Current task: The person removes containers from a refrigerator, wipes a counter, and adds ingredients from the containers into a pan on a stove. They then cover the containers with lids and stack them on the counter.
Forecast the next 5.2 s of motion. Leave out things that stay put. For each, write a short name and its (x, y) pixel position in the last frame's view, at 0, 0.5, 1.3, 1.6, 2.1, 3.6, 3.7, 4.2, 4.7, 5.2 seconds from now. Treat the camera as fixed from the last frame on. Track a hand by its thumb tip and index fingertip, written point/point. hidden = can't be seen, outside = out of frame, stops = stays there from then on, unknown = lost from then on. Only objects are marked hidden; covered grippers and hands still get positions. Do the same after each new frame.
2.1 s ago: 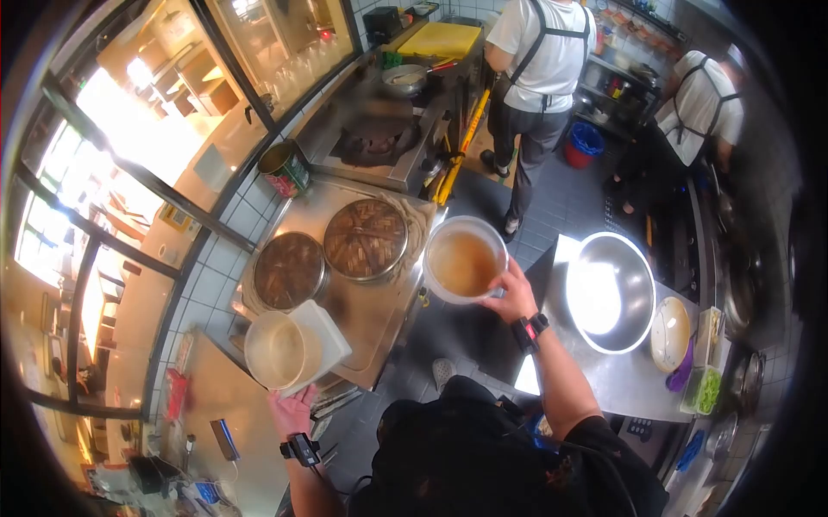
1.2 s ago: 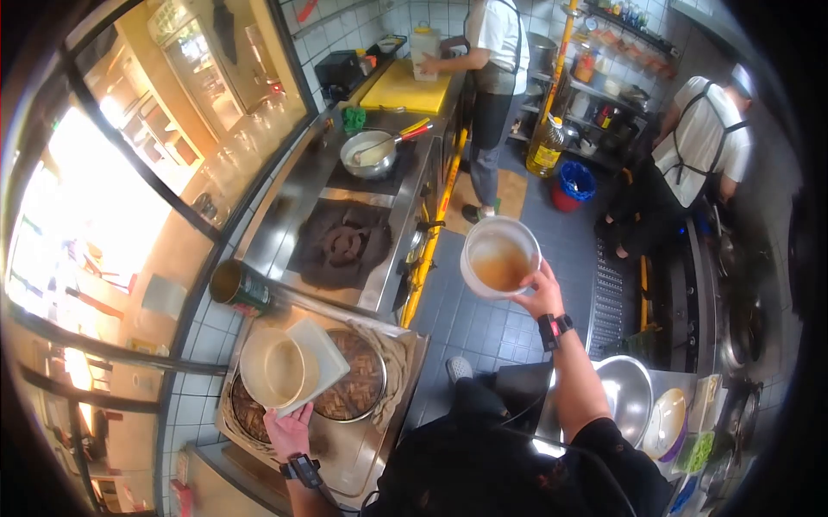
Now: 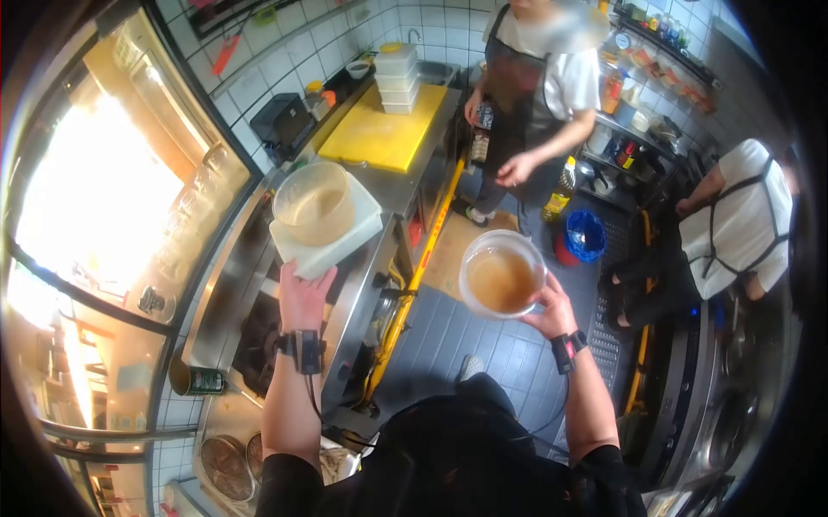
large round plastic tub of brown broth: (502, 275) (491, 165) (419, 70) (419, 65) (431, 65) (346, 120) (337, 133) (321, 175) (315, 170) (315, 170)
small round plastic tub of pale liquid: (314, 204) (376, 114) (382, 110) (380, 111) (380, 111) (370, 187) (370, 190) (366, 192) (350, 183) (345, 190)
rectangular container of chopped greens: (333, 242) (380, 145) (379, 137) stops
translucent white rectangular lid: (335, 237) (379, 143) stops
green cleaning cloth: (307, 177) (307, 177) (307, 177) (307, 177) (308, 179) (337, 124) stops
left hand: (295, 259)/(307, 249) (372, 154)/(371, 154) (390, 153)/(382, 155) (339, 160)/(326, 169) (317, 179)/(297, 181) (389, 178)/(382, 180) (389, 180)/(383, 183) (381, 183)/(375, 185) (367, 168)/(358, 172) (350, 123)/(334, 127)
right hand: (516, 316)/(529, 301) (514, 196)/(521, 183) (446, 84)/(446, 72) (446, 76)/(444, 64) (457, 77)/(456, 65) (372, 113)/(368, 105) (363, 126)/(359, 118) (341, 174)/(337, 167) (377, 112)/(371, 107) (465, 119)/(460, 117)

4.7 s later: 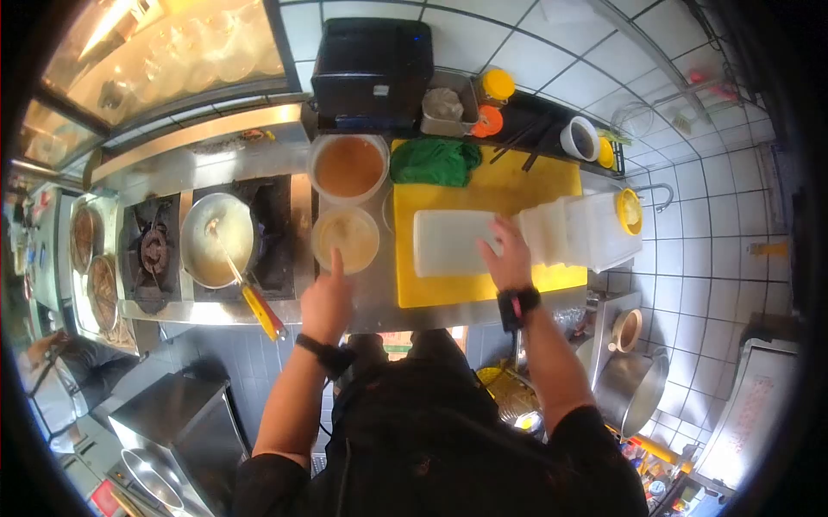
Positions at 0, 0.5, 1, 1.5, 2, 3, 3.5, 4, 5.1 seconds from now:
rectangular container of chopped greens: (455, 244) (455, 244) (455, 244) (455, 244) (455, 244) (455, 244) (460, 241) (459, 184) hidden
translucent white rectangular lid: (455, 242) (455, 242) (455, 242) (455, 242) (455, 242) (455, 242) (458, 239) (458, 181) (528, 209)
green cleaning cloth: (435, 162) (454, 161) (440, 164) (507, 291) (567, 364) (615, 358) stops
small yellow bowl of pale paste: (629, 211) (629, 211) (629, 211) (629, 211) (629, 211) (629, 211) (628, 209) (632, 207) (465, 261)
left hand: (346, 287)/(339, 270) (458, 183)/(444, 155) (441, 162)/(436, 145) (486, 293)/(517, 275) (562, 367)/(582, 348) (452, 336)/(441, 325) (447, 278)/(465, 249) (446, 215)/(462, 186) (478, 254)/(506, 234)
right hand: (481, 242)/(490, 223) (529, 344)/(534, 331) (541, 361)/(545, 354) (551, 353)/(548, 336) (566, 368)/(569, 354) (584, 335)/(579, 334) (624, 229)/(647, 189) (625, 229)/(645, 188) (469, 284)/(477, 239)

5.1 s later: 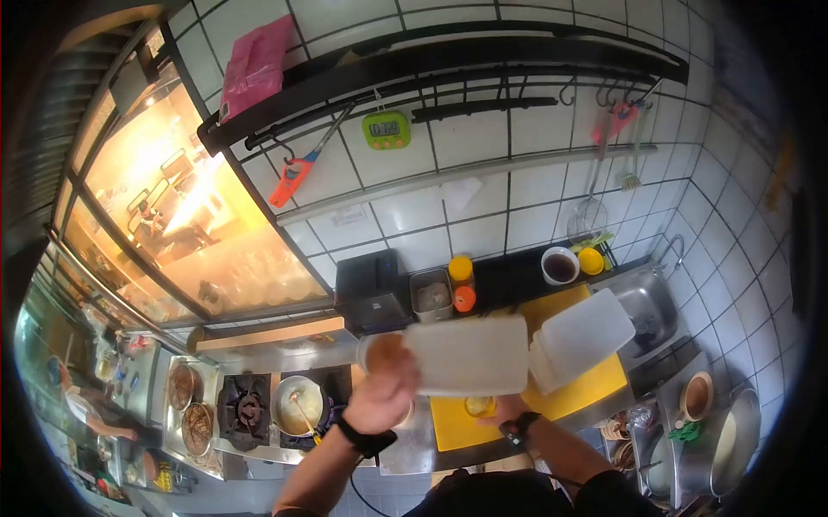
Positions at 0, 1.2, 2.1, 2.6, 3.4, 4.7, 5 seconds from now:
rectangular container of dark mushrooms: (585, 335) (585, 335) (579, 338) (647, 300) (584, 304) (517, 318) (517, 318)
translucent white rectangular lid: (589, 331) (586, 330) (439, 4) hidden hidden hidden hidden
rectangular container of yellow chopped vegetables: (547, 355) (547, 355) (547, 355) (547, 355) (547, 355) (568, 346) (577, 344)
translucent white rectangular lid: hidden hidden hidden (576, 342) (576, 342) (580, 260) (470, 14)
left hand: (410, 390)/(417, 376) (576, 372)/(577, 351) (385, 36)/(370, 8) (571, 353)/(574, 335) (501, 365)/(480, 350) (539, 326)/(541, 295) (436, 61)/(432, 20)
right hand: (479, 421)/(481, 386) (618, 330)/(612, 314) (617, 320)/(620, 321) (680, 299)/(681, 305) (609, 303)/(613, 304) (600, 332)/(604, 334) (609, 329)/(612, 328)

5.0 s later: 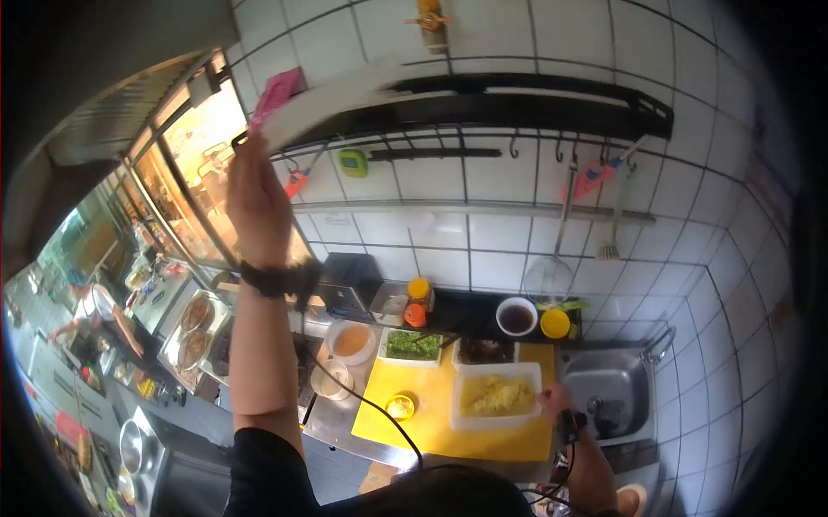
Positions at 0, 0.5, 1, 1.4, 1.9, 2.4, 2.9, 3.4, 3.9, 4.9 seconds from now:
rectangular container of yellow chopped vegetables: (498, 394) (563, 394) (568, 373) (521, 358) stops
rectangular container of minced red meat: hidden (489, 397) (489, 397) (489, 397) (497, 404) (489, 400) (545, 388) (568, 407) (569, 409) (562, 421)
translucent white rectangular lid: hidden (489, 395) (489, 395) (489, 395) (490, 389) (300, 96) hidden hidden hidden hidden
translucent white rectangular lid: hidden hidden hidden hidden hidden hidden (488, 399) (488, 399) (498, 363) hidden
left hand: (262, 156)/(262, 135) (310, 127)/(296, 100) (463, 423)/(481, 404) (460, 415)/(480, 403) (463, 409)/(472, 395) (239, 147)/(242, 128) (430, 373)/(444, 357) (466, 419)/(475, 406) (448, 380)/(457, 366) (449, 387)/(442, 380)
right hand: (537, 395)/(544, 396) (597, 405)/(603, 409) (596, 385)/(600, 388) (552, 360)/(558, 364) (550, 390)/(537, 397) (526, 405)/(533, 406) (580, 405)/(584, 410) (600, 419)/(605, 422) (599, 421)/(605, 423) (590, 437)/(595, 444)

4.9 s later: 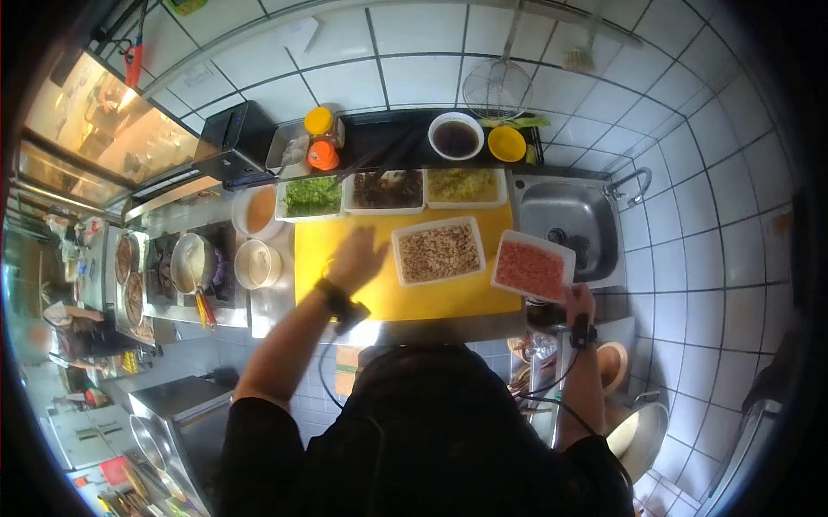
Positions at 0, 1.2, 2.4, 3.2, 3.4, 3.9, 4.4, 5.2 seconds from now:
rectangular container of minced red meat: (532, 268) (463, 235) stops
metal ladle with yellow handle: (198, 292) (198, 292) (177, 300) (172, 296) (169, 310) (175, 290) (166, 296) (176, 295)
left hand: (386, 243)/(375, 234) (234, 303)/(224, 284) (179, 335)/(177, 325) (170, 335)/(170, 325) (167, 344)/(166, 335) (176, 317)/(175, 309) (166, 325)/(166, 319) (180, 335)/(179, 325)
right hand: (564, 286)/(570, 293) (540, 250)/(537, 250) (214, 309)/(216, 315) (218, 307)/(220, 312) (219, 308)/(220, 312) (221, 311)/(222, 314) (222, 312)/(224, 313) (356, 291)/(367, 288)

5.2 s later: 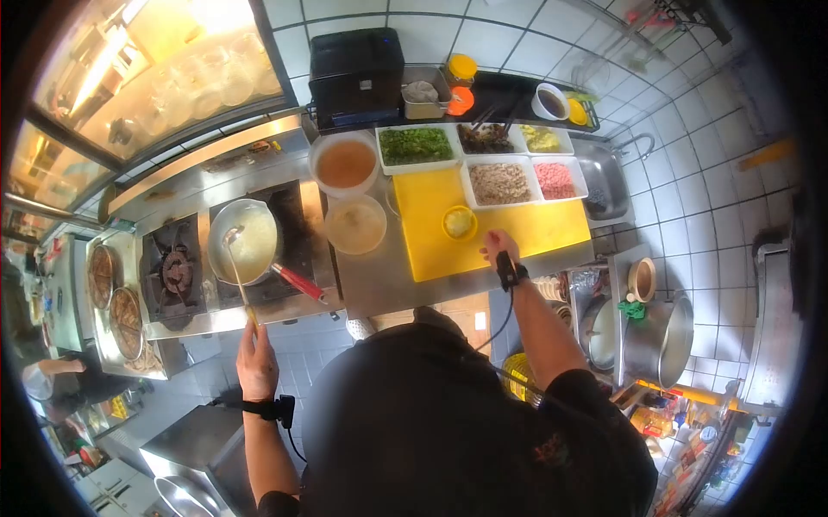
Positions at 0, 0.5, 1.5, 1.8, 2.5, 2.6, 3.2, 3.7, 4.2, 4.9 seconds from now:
small yellow bowl of pale paste: (459, 222) (462, 230) (248, 216) (234, 220) (227, 227) (229, 227) (263, 213) (419, 214) (431, 223) (431, 223)
metal ladle with yellow handle: (241, 284) (270, 285) (192, 300) (191, 300) (186, 311) (188, 311) (200, 307) (221, 303) (417, 233) (546, 168)
left hand: (265, 340)/(264, 325) (290, 344)/(284, 331) (223, 359)/(204, 336) (217, 359)/(202, 334) (204, 369)/(197, 343) (204, 371)/(197, 344) (223, 361)/(212, 339) (244, 363)/(231, 340) (332, 311)/(359, 296) (511, 223)/(523, 204)
right hand: (483, 235)/(486, 233) (472, 232)/(476, 230) (263, 217)/(259, 192) (248, 222)/(245, 198) (239, 230)/(237, 202) (242, 230)/(240, 203) (274, 218)/(275, 193) (431, 223)/(433, 197) (466, 239)/(472, 222) (556, 239)/(554, 236)

